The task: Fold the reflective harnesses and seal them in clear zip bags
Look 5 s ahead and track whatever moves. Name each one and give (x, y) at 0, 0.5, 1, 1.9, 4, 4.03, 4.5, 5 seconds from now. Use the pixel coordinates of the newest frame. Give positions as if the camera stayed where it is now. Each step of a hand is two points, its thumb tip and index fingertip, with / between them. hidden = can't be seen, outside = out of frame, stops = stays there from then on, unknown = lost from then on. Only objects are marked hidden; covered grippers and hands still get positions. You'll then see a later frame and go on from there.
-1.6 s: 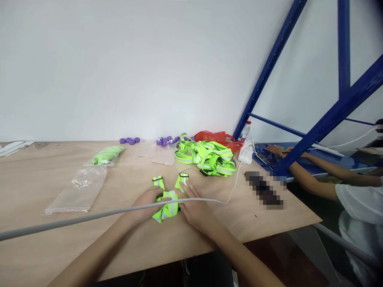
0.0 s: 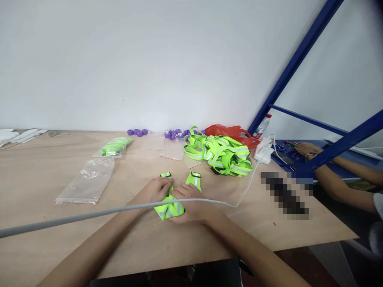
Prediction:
neon green reflective harness: (172, 201) (173, 194) (178, 195) (180, 195) (180, 180) (180, 180) (178, 183) (182, 183)
left hand: (171, 183)/(176, 186) (162, 183)/(168, 174) (168, 202)/(175, 188) (173, 206)/(180, 193) (177, 173)/(168, 175) (177, 174)/(167, 176) (180, 185)/(167, 181) (178, 184)/(173, 178)
right hand: (168, 219)/(170, 198) (171, 211)/(172, 192) (170, 207)/(173, 193) (172, 212)/(173, 184) (190, 171)/(189, 171) (190, 171)/(189, 172) (189, 172)/(188, 172) (191, 185)/(187, 173)

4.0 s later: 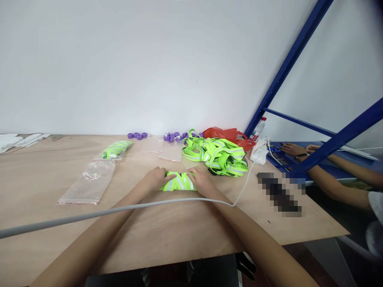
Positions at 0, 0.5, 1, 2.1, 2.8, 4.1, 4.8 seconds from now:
neon green reflective harness: (178, 182) (177, 184) (180, 184) (188, 193) (187, 197) (188, 206) (189, 206)
left hand: (175, 176)/(166, 178) (178, 185)/(166, 182) (176, 184)/(171, 180) unknown
right hand: (188, 173)/(187, 173) (187, 174)/(186, 173) (189, 186)/(185, 175) (193, 194)/(190, 182) (191, 194)/(189, 185) (199, 193)/(192, 193) (198, 208)/(191, 188)

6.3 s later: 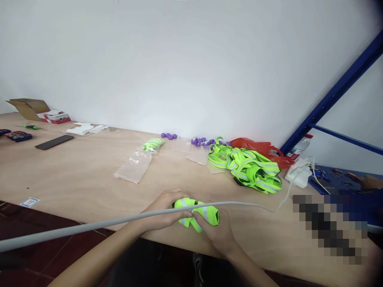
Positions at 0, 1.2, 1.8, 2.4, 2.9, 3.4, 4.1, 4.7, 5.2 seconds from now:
neon green reflective harness: (195, 213) (216, 205) (203, 259) (193, 280) outside outside outside outside (194, 269)
clear zip bag: (135, 166) (137, 167) (175, 193) (199, 209) (206, 232) (203, 241) (210, 219) (210, 218) (212, 213)
left hand: (195, 213)/(194, 206) (121, 181)/(127, 176) (171, 204)/(164, 211) (198, 217)/(192, 225) (206, 208)/(202, 213) (186, 284)/(220, 220) (169, 199)/(173, 195) (167, 191)/(167, 195) (214, 212)/(210, 201)
right hand: (193, 211)/(193, 209) (218, 205)/(217, 201) (208, 276)/(197, 245) outside/(188, 268) outside outside outside outside/(197, 285) (209, 273)/(197, 258)

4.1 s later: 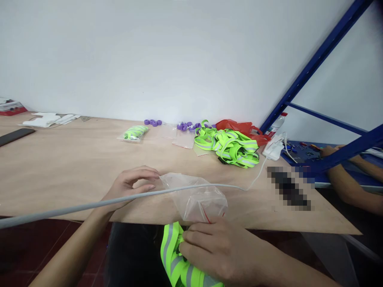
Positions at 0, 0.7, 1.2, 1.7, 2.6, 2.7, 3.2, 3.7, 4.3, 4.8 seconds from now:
neon green reflective harness: (183, 261) (184, 260) (181, 242) (190, 246) (185, 199) (187, 196) (186, 199) (187, 199) (201, 191) (205, 190)
clear zip bag: (194, 198) (194, 197) (196, 192) (198, 177) (176, 173) (168, 174) (147, 175) (153, 172) (179, 162) (186, 160)
left hand: (153, 185)/(157, 181) (151, 177)/(152, 181) (196, 190)/(193, 181) (185, 165)/(181, 172) (167, 172)/(165, 181) (169, 173)/(163, 183) (174, 178)/(160, 185) (182, 185)/(167, 192) (165, 183)/(163, 192) (184, 187)/(189, 183)
right hand: (190, 261)/(182, 260) (193, 262)/(183, 255) (195, 242)/(184, 233) (199, 248)/(184, 230) (196, 205)/(186, 197) (197, 200)/(187, 191) (190, 202)/(183, 191) (185, 203)/(179, 189) (204, 193)/(197, 183) (211, 190)/(204, 182)

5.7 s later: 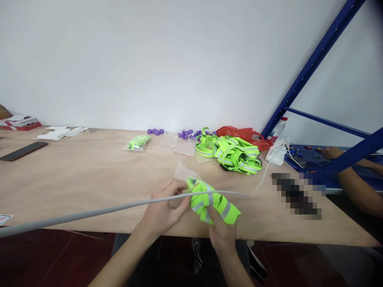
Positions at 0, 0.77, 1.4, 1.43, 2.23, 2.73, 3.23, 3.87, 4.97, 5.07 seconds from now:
neon green reflective harness: (212, 202) (213, 192) (209, 192) (208, 192) (199, 194) (198, 182) (190, 179) (190, 188) (191, 200) (192, 199)
clear zip bag: (190, 180) (197, 161) (192, 162) (189, 164) (189, 175) (194, 173) (190, 178) (190, 190) (191, 196) (192, 195)
left hand: (187, 195)/(189, 194) (190, 199)/(190, 196) (190, 201)/(198, 200) (190, 204)/(198, 204) (204, 196)/(196, 185) (207, 199)/(203, 194) (197, 193)/(198, 191) unknown
right hand: (207, 203)/(210, 195) (216, 192)/(215, 188) (212, 192)/(210, 190) (213, 192)/(211, 189) (202, 199)/(200, 191) (198, 195)/(194, 196) (193, 198)/(191, 207) (202, 193)/(197, 189) (198, 172)/(200, 179) (199, 171)/(201, 178)

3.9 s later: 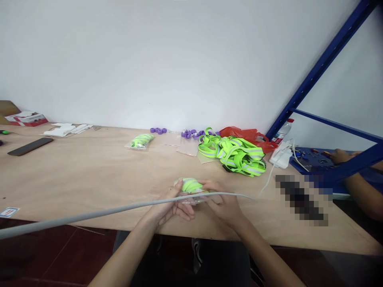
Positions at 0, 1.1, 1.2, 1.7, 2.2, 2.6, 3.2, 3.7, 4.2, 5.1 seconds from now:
neon green reflective harness: (192, 188) (193, 200) (194, 199) (191, 199) (194, 201) (194, 210) (196, 245) (191, 248) (195, 245) (196, 244)
clear zip bag: (192, 190) (193, 196) (194, 195) (192, 196) (194, 198) (194, 206) (194, 238) (191, 243) (195, 240) (196, 240)
right hand: (204, 193)/(199, 189) (201, 172)/(202, 179) (202, 172)/(203, 178) (201, 178)/(198, 178) (203, 177)/(201, 178) (208, 177)/(203, 186) (201, 199)/(199, 204) (193, 209)/(192, 213) (200, 208)/(198, 210) (201, 208)/(199, 211)

